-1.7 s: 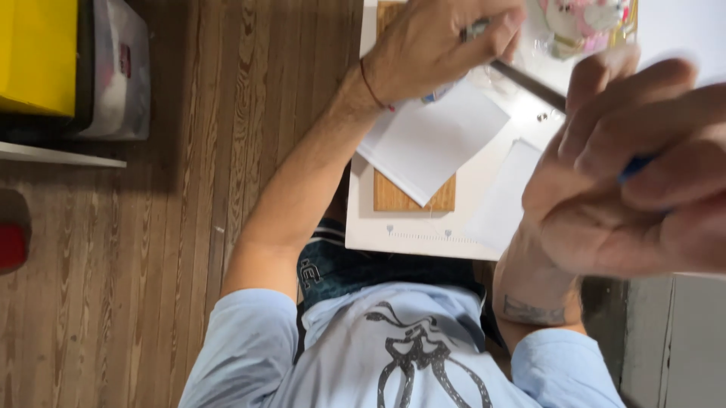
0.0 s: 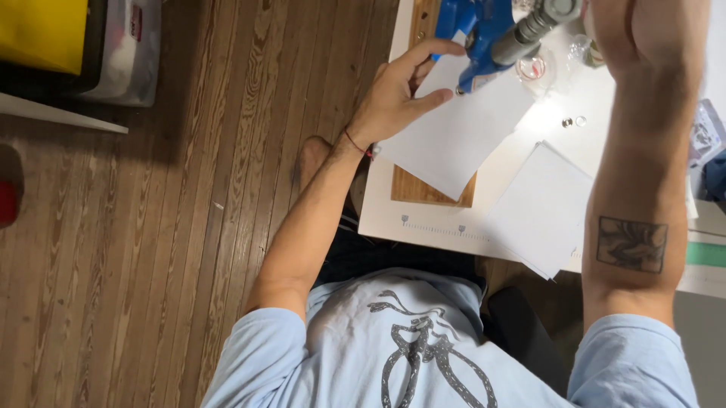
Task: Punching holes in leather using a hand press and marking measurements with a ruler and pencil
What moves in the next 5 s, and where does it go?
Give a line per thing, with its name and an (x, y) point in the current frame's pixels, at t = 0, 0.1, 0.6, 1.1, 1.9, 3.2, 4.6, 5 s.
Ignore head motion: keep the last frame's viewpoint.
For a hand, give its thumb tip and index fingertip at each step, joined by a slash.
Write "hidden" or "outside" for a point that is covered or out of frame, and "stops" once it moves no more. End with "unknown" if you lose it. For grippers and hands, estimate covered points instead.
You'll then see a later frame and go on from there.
white fabric square with eyelets: (454, 134) (454, 135) (464, 170) (432, 172) (452, 155) (435, 185) (472, 249) (465, 232)
metal eyelet: (567, 122) (567, 122) (567, 122) (567, 122) (582, 119) (454, 173) (484, 243) (478, 254)
left hand: (450, 91)/(463, 50) (456, 95)/(465, 63) (455, 159)/(453, 125) (418, 148)/(409, 107) (464, 211)/(463, 208) (444, 155)/(427, 164) (463, 244)/(478, 241) (467, 246)/(467, 263)

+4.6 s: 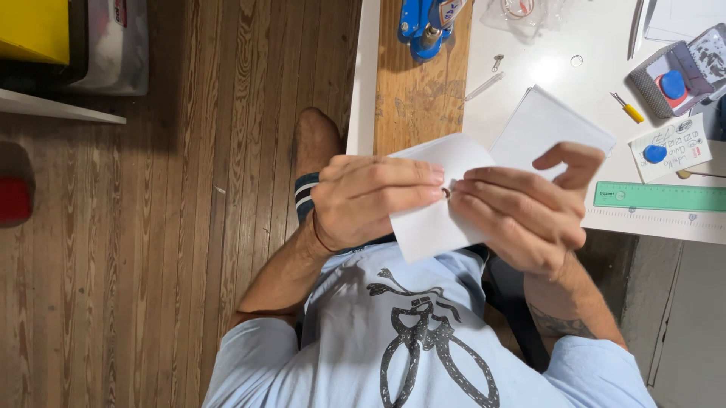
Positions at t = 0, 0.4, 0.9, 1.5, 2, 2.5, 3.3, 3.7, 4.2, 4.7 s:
white fabric square with eyelets: (440, 204) (429, 186) (437, 135) (446, 118) (447, 115) (405, 130) (404, 69) (407, 63) (425, 77) (412, 83)
metal eyelet: (446, 193) (437, 203) (416, 176) (427, 157) (430, 157) (433, 109) (438, 38) hidden hidden hidden
left hand: (419, 193)/(438, 191) (424, 196)/(425, 214) (411, 180)/(412, 185) (411, 168)/(420, 170) (410, 186)/(425, 172) (426, 167)/(401, 83) (416, 32)/outside (411, 23)/outside (425, 42)/(432, 32) (411, 43)/(429, 33)
right hand: (473, 190)/(452, 199) (462, 199)/(447, 215) (474, 225)/(460, 164) (439, 153)/(442, 134) (438, 148)/(451, 110) (424, 154)/(417, 116) (436, 32)/outside (432, 13)/outside (438, 17)/(441, 11) (437, 32)/(441, 29)

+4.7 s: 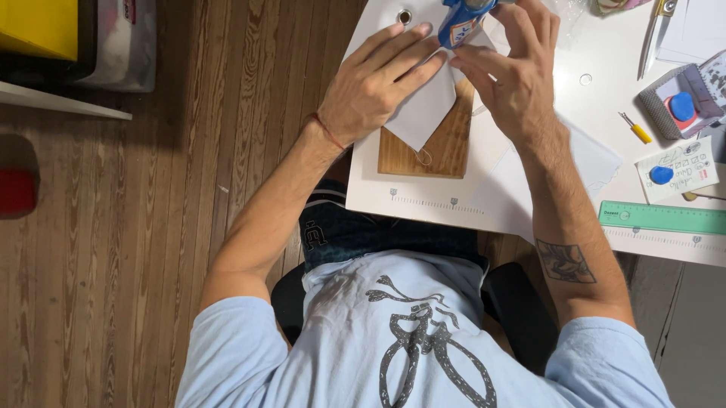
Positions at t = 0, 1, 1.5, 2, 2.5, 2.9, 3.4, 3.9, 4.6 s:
white fabric square with eyelets: (422, 102) (428, 102) (429, 105) (437, 99) stops
thin metal washer ring: (585, 79) (585, 79) (585, 79) (585, 79) (566, 77) (552, 75) (519, 71) (440, 52) hidden
left hand: (423, 64)/(441, 54) (434, 67)/(443, 52) (423, 73)/(443, 51) (421, 72)/(445, 56) (411, 74)/(446, 54) (411, 77)/(446, 55) (417, 80)/(445, 53) (404, 79)/(446, 54) (417, 77)/(441, 45)
right hand: (450, 53)/(453, 49) (491, 46)/(454, 42) (512, 74)/(455, 50) (589, 81)/(601, 74) (587, 91)/(598, 84) (553, 78)/(568, 67) (517, 75)/(526, 69) (457, 47)/(466, 46) (449, 48)/(494, 42)

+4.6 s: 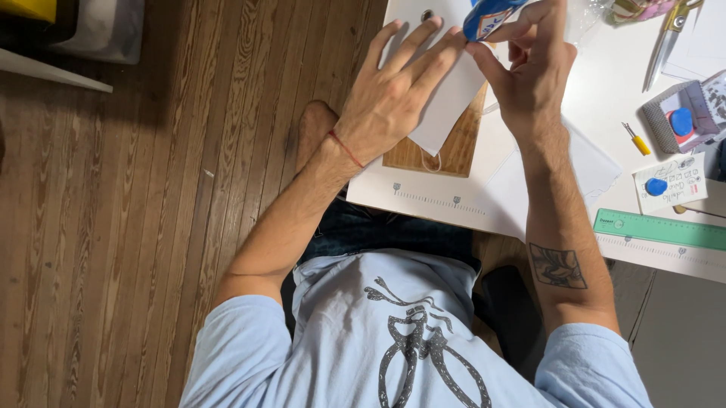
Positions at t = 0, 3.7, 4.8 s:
white fabric square with eyelets: (450, 93) (445, 61) (494, 172)
metal eyelet: hidden (472, 28) (526, 164)
left hand: (430, 68)/(459, 36) (438, 2)/outside (428, 143)/(452, 163)
right hand: (467, 40)/(514, 38) outside (534, 154)/(542, 164)

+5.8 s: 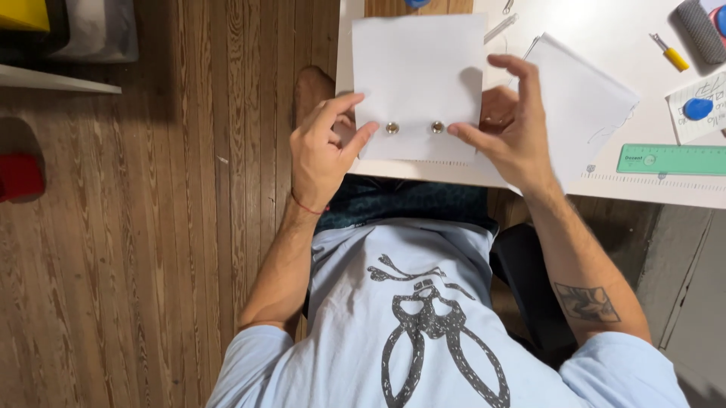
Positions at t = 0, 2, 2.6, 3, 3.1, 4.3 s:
plain white fabric square: (579, 108) (579, 108) (539, 111) (535, 124) (536, 117) (522, 111)
green plastic ruler: (674, 160) (674, 160) (674, 160) outside outside (681, 176)
left hand: (376, 126)/(361, 99) outside (547, 191)/(554, 162) (505, 194)/(518, 168) (505, 204)/(532, 165) (570, 183)/(570, 162)
right hand: (449, 127)/(491, 66) (662, 164)/(685, 143) (698, 146)/(712, 131) (656, 202)/(670, 194) (668, 194)/(670, 197) (617, 171)/(610, 163)

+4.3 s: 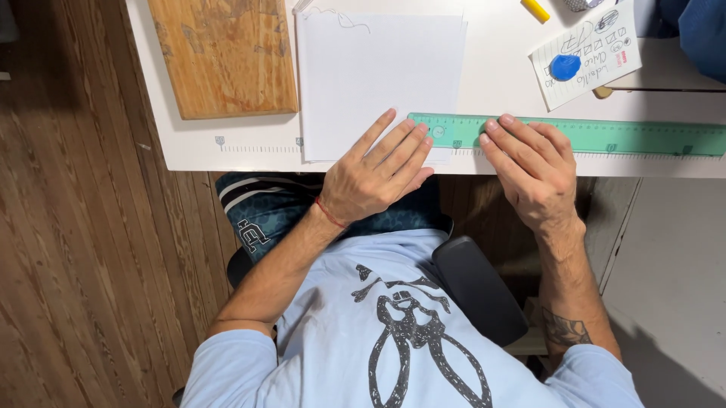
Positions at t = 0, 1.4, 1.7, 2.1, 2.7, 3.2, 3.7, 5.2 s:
plain white fabric square: (380, 85) (387, 79) (387, 79) (387, 79) (387, 79) (400, 70) (431, 75) (422, 75)
green plastic ruler: (590, 136) (552, 131) (587, 132) (579, 131) (582, 129) (588, 137) (557, 130) (536, 118)
blue tailor's chalk: (565, 67) (556, 56) (425, 112) (424, 109) (426, 104) (495, 151) (458, 193) (509, 155)
left hand: (435, 166)/(432, 143) (443, 179)/(436, 141) (440, 182)/(431, 141) (438, 178)/(427, 148) (432, 172)/(428, 153) (426, 185)/(405, 117) (398, 223)/(392, 132) (431, 189)/(420, 156)
right hand: (487, 148)/(479, 139) (546, 52)/(555, 45) (423, 107)/(424, 100) (424, 103)/(437, 106) (429, 97)/(442, 103) (503, 148)/(492, 136) (465, 194)/(455, 180) (519, 162)/(516, 155)

